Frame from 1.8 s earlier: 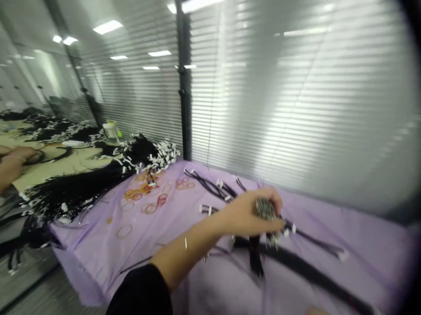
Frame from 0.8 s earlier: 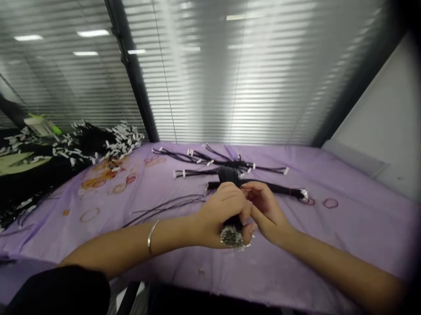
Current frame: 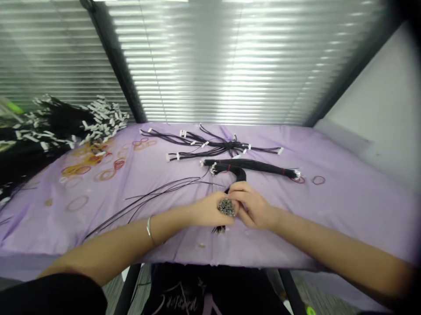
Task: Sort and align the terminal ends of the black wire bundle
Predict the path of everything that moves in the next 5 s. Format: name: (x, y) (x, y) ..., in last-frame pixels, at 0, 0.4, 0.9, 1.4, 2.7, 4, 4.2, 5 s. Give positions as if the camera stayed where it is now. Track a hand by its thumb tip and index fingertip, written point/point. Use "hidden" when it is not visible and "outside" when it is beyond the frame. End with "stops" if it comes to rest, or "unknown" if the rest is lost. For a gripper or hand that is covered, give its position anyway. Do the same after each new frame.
left hand: (234, 222)/(231, 218) (235, 229)/(233, 224) (238, 226)/(232, 219) (238, 229)/(231, 221) (243, 229)/(239, 216) (245, 229)/(236, 220) (244, 217)/(234, 212) (244, 223)/(234, 215)
right hand: (241, 206)/(230, 197) (249, 212)/(242, 211) (246, 223)/(238, 220) (248, 223)/(233, 222) (237, 214)/(239, 216) (243, 222)/(239, 223) (242, 228)/(238, 228) (246, 229)/(237, 228)

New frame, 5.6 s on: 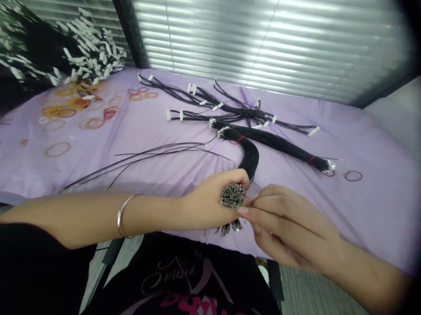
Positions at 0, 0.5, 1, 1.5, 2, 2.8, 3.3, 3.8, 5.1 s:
left hand: (257, 211)/(240, 197) (254, 209)/(239, 198) (250, 213)/(238, 199) (247, 218)/(239, 201) (254, 214)/(240, 202) (256, 218)/(238, 198) (257, 214)/(238, 198) (251, 219)/(244, 199) (261, 211)/(236, 198)
right hand: (257, 220)/(240, 215) (256, 218)/(238, 212) (252, 220)/(238, 217) (254, 222)/(239, 221) (245, 227)/(237, 224) (246, 224)/(239, 227) (242, 216)/(239, 220) (246, 218)/(241, 223) (256, 226)/(246, 223)

